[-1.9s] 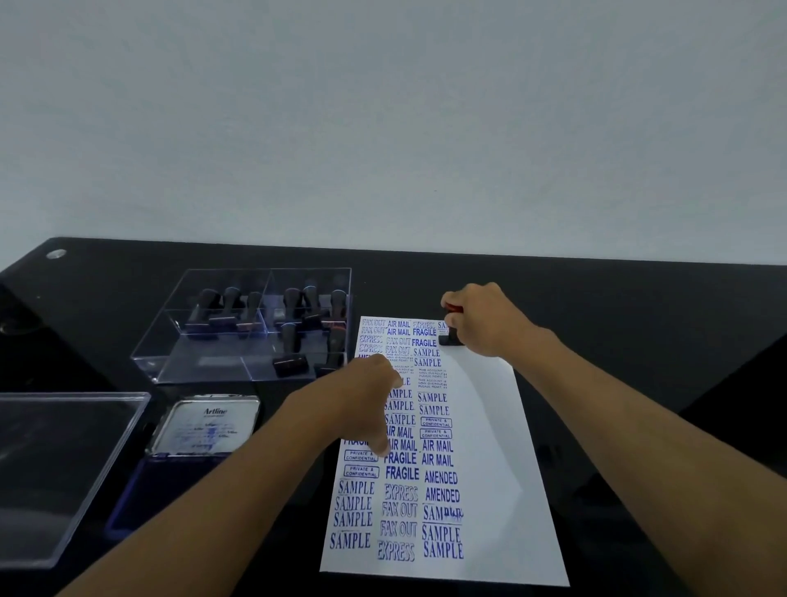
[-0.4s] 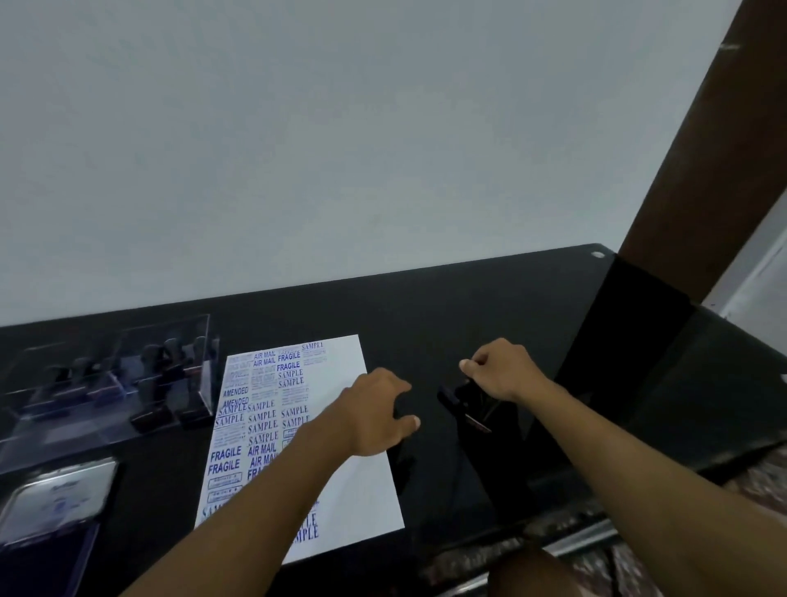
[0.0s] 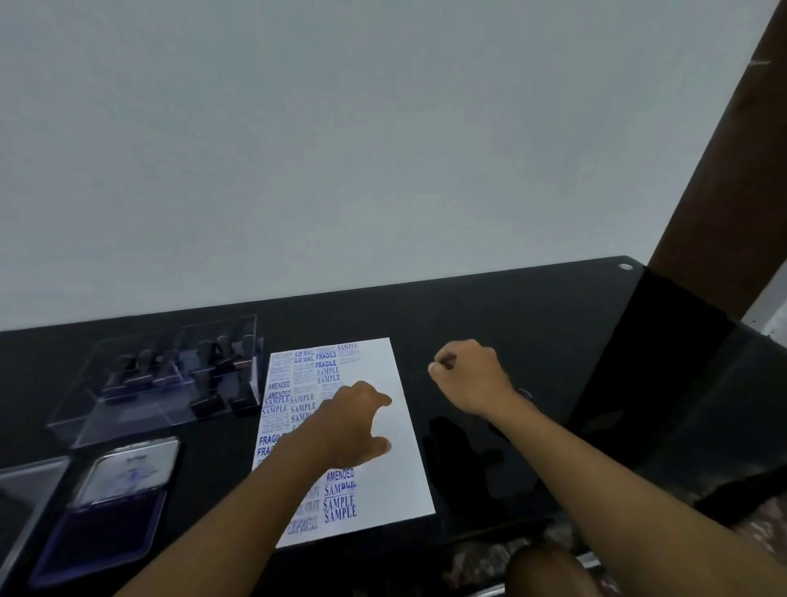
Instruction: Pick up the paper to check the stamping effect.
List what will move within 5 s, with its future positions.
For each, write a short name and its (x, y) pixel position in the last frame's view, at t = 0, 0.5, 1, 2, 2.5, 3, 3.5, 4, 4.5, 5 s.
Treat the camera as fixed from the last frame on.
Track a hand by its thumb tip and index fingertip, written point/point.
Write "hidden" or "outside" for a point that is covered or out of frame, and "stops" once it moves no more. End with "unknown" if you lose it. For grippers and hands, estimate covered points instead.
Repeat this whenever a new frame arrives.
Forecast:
white stamped paper sheet: (338, 431) (336, 430) (333, 431) (335, 405) (340, 342) (303, 281) (306, 276) (329, 396) (345, 433) (343, 430)
left hand: (394, 438)/(392, 393) (278, 512)/(274, 450) (281, 513)/(277, 447) (261, 445)/(271, 430) (247, 379)/(265, 364) (192, 333)/(207, 313) (195, 330)/(203, 308) (245, 425)/(238, 415) (272, 462)/(261, 450) (251, 441)/(254, 440)
right hand: (438, 364)/(439, 375) (385, 434)/(407, 426) (378, 432)/(401, 419) (405, 402)/(384, 387) (417, 353)/(406, 334) (394, 299)/(386, 277) (399, 303)/(387, 289) (400, 398)/(395, 392) (410, 430)/(409, 418) (393, 417)/(404, 404)

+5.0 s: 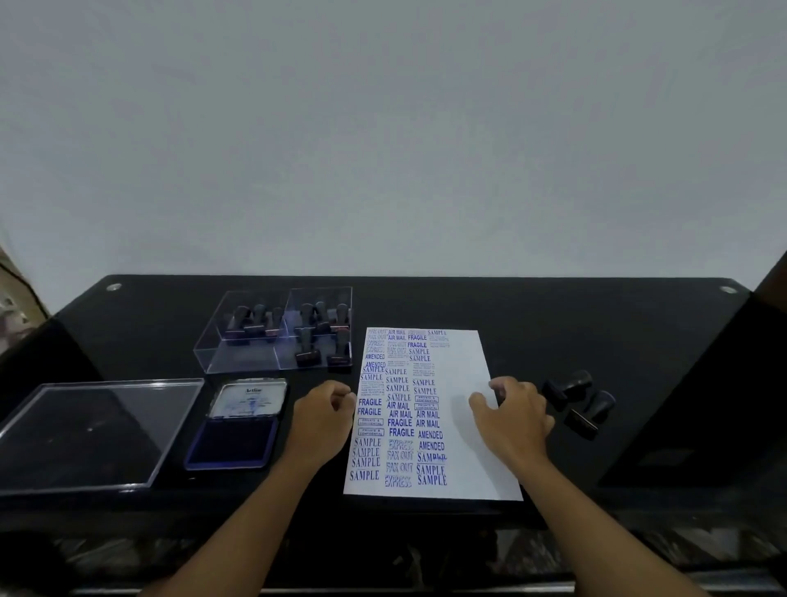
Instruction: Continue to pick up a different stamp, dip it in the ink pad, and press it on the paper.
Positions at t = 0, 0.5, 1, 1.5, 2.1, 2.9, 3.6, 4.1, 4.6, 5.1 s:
black rubber stamp with blue top: (307, 348) (307, 348) (298, 332) (289, 314) (236, 407) (222, 433) (346, 375) (450, 338) (443, 340) (442, 343)
left hand: (349, 392)/(350, 392) (282, 339)/(288, 332) (274, 339)/(280, 335) (252, 349)/(252, 331) (206, 471)/(220, 397) (197, 483)/(215, 427) (307, 440)/(311, 373) (394, 406)/(397, 354) stops
right hand: (476, 394)/(486, 386) (323, 322)/(323, 327) (302, 325)/(310, 312) (290, 304)/(287, 302) (232, 409)/(225, 394) (230, 435)/(223, 429) (352, 372)/(355, 380) (456, 335)/(460, 343) (449, 338)/(444, 343) (448, 343)/(448, 347)

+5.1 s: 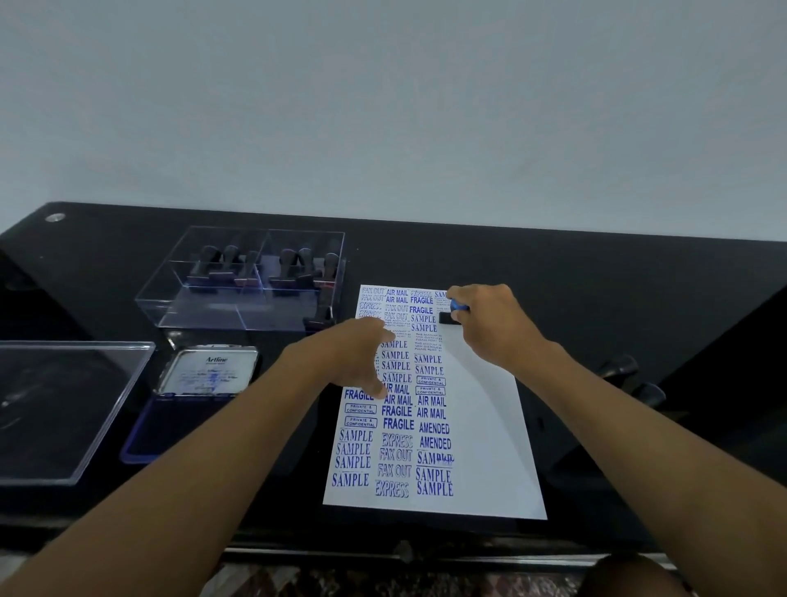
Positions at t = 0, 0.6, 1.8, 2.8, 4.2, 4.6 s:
black rubber stamp with blue top: (455, 314) (453, 311) (249, 347) (185, 405) (463, 319) (457, 319)
left hand: (387, 392)/(395, 327) (385, 392)/(395, 326) (177, 446)/(203, 361) (136, 472)/(162, 404) (370, 418)/(382, 343) (370, 418)/(381, 344)
right hand: (461, 313)/(463, 321) (469, 310)/(458, 313) (235, 343)/(232, 334) (199, 407)/(181, 416) (472, 315)/(470, 329) (462, 315)/(458, 324)

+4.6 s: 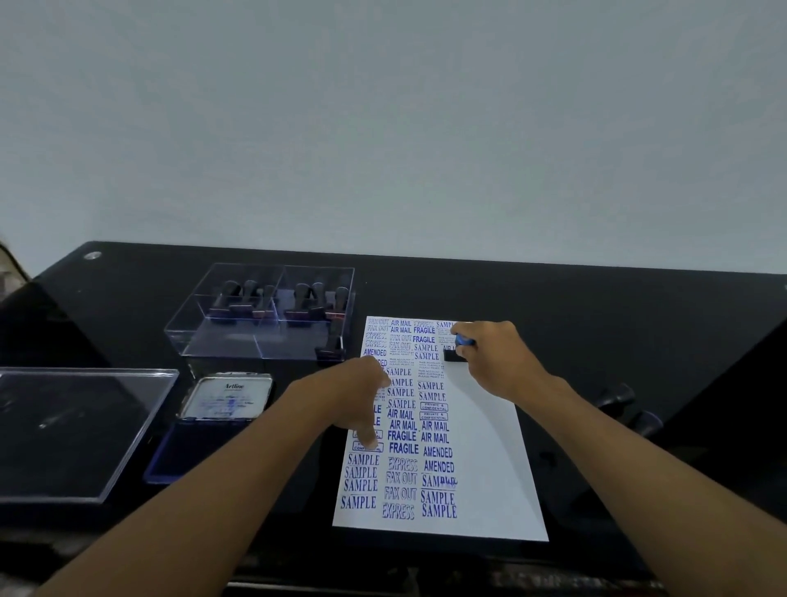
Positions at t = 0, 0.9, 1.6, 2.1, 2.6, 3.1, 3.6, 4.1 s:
black rubber stamp with blue top: (459, 348) (458, 348) (553, 348) (583, 378) stops
black rubber stamp with red top: (332, 342) (332, 342) (332, 342) (332, 342) (332, 342) (332, 342) (325, 338) (271, 312)
left hand: (377, 443)/(388, 372) (376, 445)/(388, 375) (473, 391)/(465, 351) (521, 398)/(514, 354) (394, 390)/(388, 350) (292, 366)/(286, 315) (289, 367)/(288, 313) (242, 364)/(248, 321)
right hand: (464, 345)/(459, 353) (467, 345)/(458, 347) (558, 334)/(561, 343) (597, 342)/(603, 350) (394, 321)/(398, 317) (327, 310)/(343, 316) (315, 318)/(329, 313) (274, 308)/(277, 310)

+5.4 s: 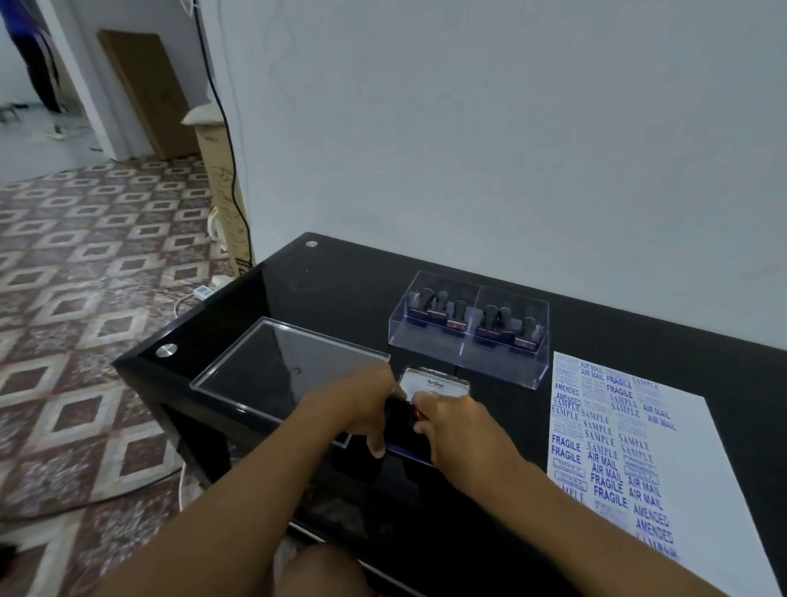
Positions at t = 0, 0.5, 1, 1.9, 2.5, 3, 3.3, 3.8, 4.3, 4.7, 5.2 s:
black rubber stamp with red top: (421, 416) (448, 408) (682, 442) (692, 423) (679, 415) (682, 418) (703, 401) (645, 395) (441, 399) (426, 411) (425, 413)
left hand: (375, 458)/(398, 419) (383, 456)/(412, 388) (606, 493)/(599, 427) (623, 487)/(618, 418) (624, 488)/(621, 419) (622, 487)/(619, 420) (625, 485)/(619, 416) (596, 457)/(587, 410) (394, 460)/(405, 395) (374, 454)/(398, 412) (376, 451)/(397, 409)
right hand: (416, 420)/(413, 410) (442, 403)/(436, 389) (676, 435)/(666, 404) (688, 416)/(689, 424) (683, 407)/(684, 412) (684, 409)/(686, 417) (708, 391)/(713, 407) (636, 382)/(646, 400) (439, 397)/(448, 405) (429, 413)/(432, 416) (431, 416)/(428, 414)

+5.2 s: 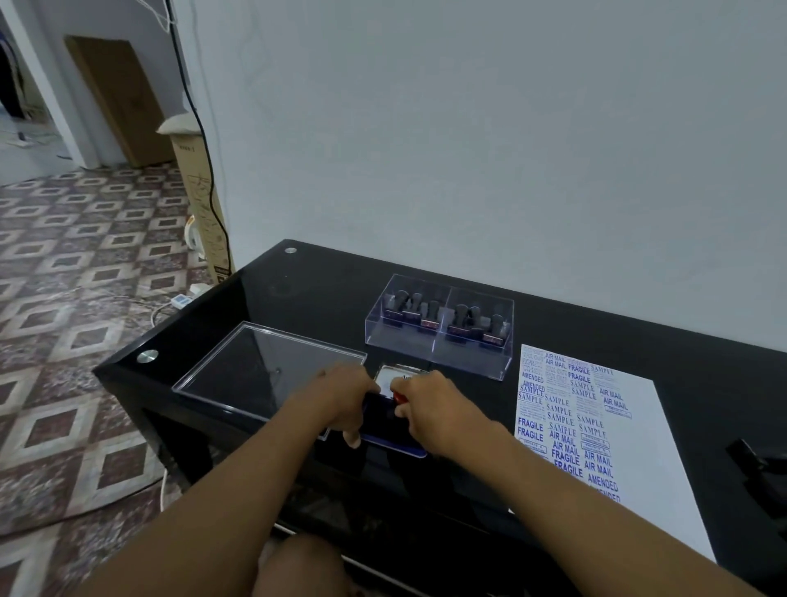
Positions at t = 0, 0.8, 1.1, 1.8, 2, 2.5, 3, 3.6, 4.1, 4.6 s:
black rubber stamp with red top: (398, 404) (637, 401) (657, 403) (644, 406) (639, 407) (630, 403) (644, 391) (730, 450) (736, 444) (753, 449)
left hand: (354, 443)/(373, 404) (549, 470)/(547, 427) (551, 476)/(552, 412) (555, 475)/(557, 410) (555, 474)/(557, 410) (559, 473)/(561, 418) (558, 471)/(551, 417) (670, 449)/(651, 413) (682, 462)/(664, 423) (556, 450)/(549, 427)
right hand: (403, 407)/(401, 404) (622, 397)/(618, 393) (650, 398)/(647, 394) (635, 403)/(639, 407) (632, 403)/(636, 411) (634, 392)/(638, 405) (649, 383)/(649, 398) (732, 420)/(731, 424) (730, 419)/(724, 416) (694, 469)/(736, 501)

